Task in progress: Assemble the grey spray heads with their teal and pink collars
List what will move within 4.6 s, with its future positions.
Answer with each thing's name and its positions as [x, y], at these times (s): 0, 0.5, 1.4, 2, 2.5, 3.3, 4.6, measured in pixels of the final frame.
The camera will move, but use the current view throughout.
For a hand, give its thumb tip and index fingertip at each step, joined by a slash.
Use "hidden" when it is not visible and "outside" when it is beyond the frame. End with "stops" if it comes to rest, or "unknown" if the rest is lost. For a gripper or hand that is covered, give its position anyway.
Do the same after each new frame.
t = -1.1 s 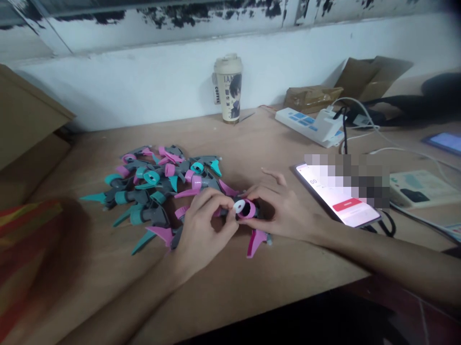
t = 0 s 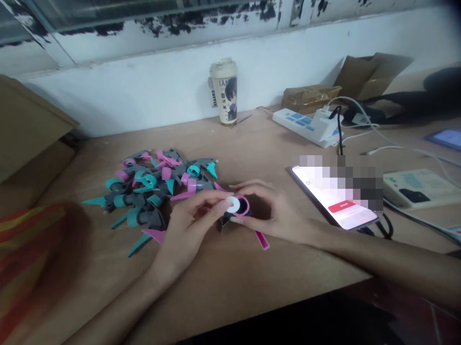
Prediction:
grey spray head with pink collar: [249, 213] [243, 224] [245, 226] [247, 226] [249, 228] [252, 230] [220, 225]
pile of teal and pink spray heads: [162, 188] [162, 188] [162, 188] [162, 188] [162, 188] [162, 188] [164, 203]
small white washer: [233, 204] [236, 216] [238, 219] [240, 219] hidden hidden hidden
left hand: [228, 203]/[233, 198] [234, 213]/[239, 210] [234, 217]/[235, 219] [235, 217]/[238, 224] [233, 219]/[240, 228] [238, 221]/[232, 231] unknown
right hand: [237, 220]/[235, 199] [235, 234]/[230, 212] [236, 235]/[231, 211] [238, 236]/[232, 213] [237, 241]/[236, 219] [240, 234]/[237, 215] [206, 254]/[201, 200]

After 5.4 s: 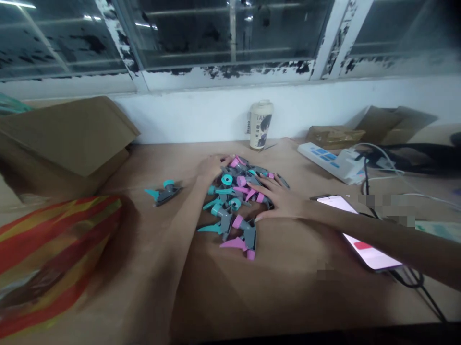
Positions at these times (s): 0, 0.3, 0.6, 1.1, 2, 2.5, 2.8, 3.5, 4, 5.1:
grey spray head with teal collar: [164, 194] [168, 196] [182, 198] [207, 182] [183, 209] [264, 222] [261, 220] [267, 229] [269, 236] [269, 229]
grey spray head with teal collar: [222, 224] [222, 224] [222, 224] [235, 204] [238, 185] stops
pile of teal and pink spray heads: [240, 192] [246, 192] [247, 189] [246, 175] [248, 168] stops
left hand: [231, 160]/[227, 160] [186, 168]/[183, 163] [193, 194]/[188, 184] [234, 182]/[223, 168] [202, 206]/[202, 202] [261, 220]/[254, 220] [250, 221]/[241, 216] [256, 229]/[257, 222] [259, 237]/[260, 230] [254, 229]/[255, 230]
right hand: [258, 219]/[249, 183] [253, 270]/[237, 212] [245, 245]/[247, 196] [248, 208]/[250, 176] [239, 206]/[231, 199] [260, 235]/[261, 205] [265, 204]/[258, 203] [267, 211]/[260, 214] [268, 214]/[256, 208] [266, 232]/[260, 222]

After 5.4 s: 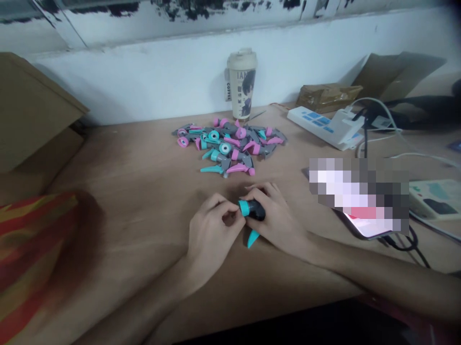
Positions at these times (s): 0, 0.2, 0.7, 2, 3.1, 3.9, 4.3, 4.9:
grey spray head with teal collar: [253, 213] [251, 211] [251, 215] [253, 228] [240, 214] [156, 172] stops
pile of teal and pink spray heads: [229, 144] [229, 144] [229, 144] [229, 144] [229, 144] [229, 144] [237, 142] [267, 142]
small white washer: hidden [235, 205] [241, 205] [243, 218] hidden hidden hidden hidden
left hand: [236, 214]/[240, 219] [227, 209]/[229, 214] [235, 206]/[236, 216] [239, 222]/[241, 220] [236, 209]/[235, 199] [149, 143]/[144, 139] [206, 127]/[202, 123] [233, 117]/[228, 119]
right hand: [251, 216]/[244, 207] [246, 213]/[247, 205] [239, 222]/[239, 201] [237, 239]/[242, 218] [236, 226]/[242, 196] [247, 193]/[251, 180] [254, 176]/[259, 163] [247, 185]/[255, 167]

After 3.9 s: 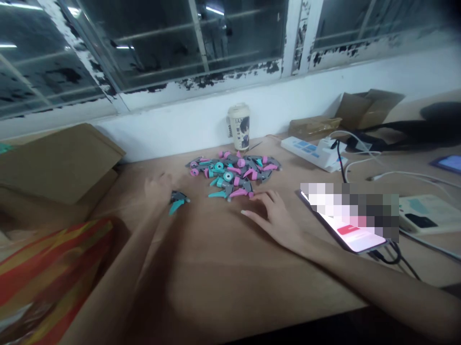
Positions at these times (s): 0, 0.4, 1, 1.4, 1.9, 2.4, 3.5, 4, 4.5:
grey spray head with teal collar: [224, 191] [224, 191] [224, 191] [250, 193] [245, 199] [252, 212] [249, 219] stops
pile of teal and pink spray heads: [234, 172] [240, 169] [264, 169] [259, 169] stops
left hand: [172, 175]/[168, 172] [215, 158]/[212, 155] [236, 150]/[233, 151] [248, 194]/[244, 189] [240, 211]/[239, 214] [245, 220]/[244, 220] [240, 218]/[240, 213] stops
right hand: [248, 213]/[252, 201] [253, 199]/[257, 187] [249, 206]/[256, 191] [251, 204]/[261, 185] [242, 220]/[241, 199] [253, 215]/[242, 205] [244, 223]/[238, 216] [242, 224]/[234, 213] [241, 223]/[234, 213]

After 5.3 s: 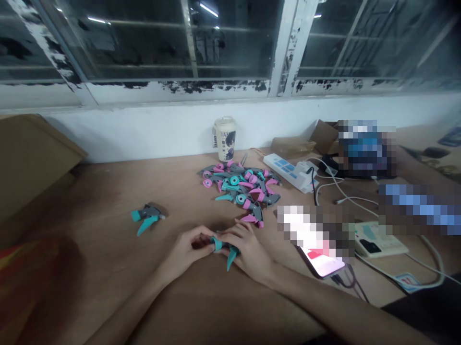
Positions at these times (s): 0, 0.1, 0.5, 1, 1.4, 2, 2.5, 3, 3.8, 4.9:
grey spray head with teal collar: [225, 248] [225, 247] [229, 247] [229, 250] [231, 244] stops
left hand: [216, 246]/[217, 242] [216, 246]/[217, 242] [217, 245]/[218, 243] [219, 251]/[217, 246] [219, 244]/[215, 239] [214, 248]/[217, 238] [220, 253]/[224, 237] [223, 250]/[226, 236] [222, 251]/[226, 235] [216, 242]/[223, 241]
right hand: [219, 251]/[212, 241] [219, 251]/[212, 240] [221, 251]/[217, 242] [223, 252]/[214, 242] [223, 249]/[220, 238] [227, 248]/[225, 238] [231, 243]/[227, 235] [231, 241]/[227, 236] [232, 240]/[225, 235] [228, 243]/[223, 236]

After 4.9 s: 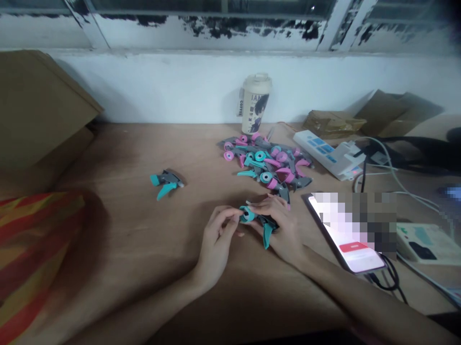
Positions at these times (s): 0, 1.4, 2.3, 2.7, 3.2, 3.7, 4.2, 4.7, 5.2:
grey spray head with teal collar: [258, 220] [257, 244] [253, 239] [252, 229] [251, 222] [255, 218] [251, 231] stops
small white washer: [244, 214] hidden hidden hidden hidden [227, 211] [239, 226] stops
left hand: [239, 217]/[245, 216] [241, 241]/[241, 235] [231, 238]/[242, 224] [231, 232]/[235, 223] [226, 219]/[235, 215] [222, 209]/[223, 217] [235, 221]/[231, 228] [235, 229]/[237, 226] [234, 229]/[239, 226]
right hand: [251, 219]/[247, 212] [243, 248]/[240, 239] [244, 244]/[240, 232] [245, 237]/[240, 219] [252, 227]/[241, 210] [250, 223]/[247, 207] [246, 234]/[242, 221] stops

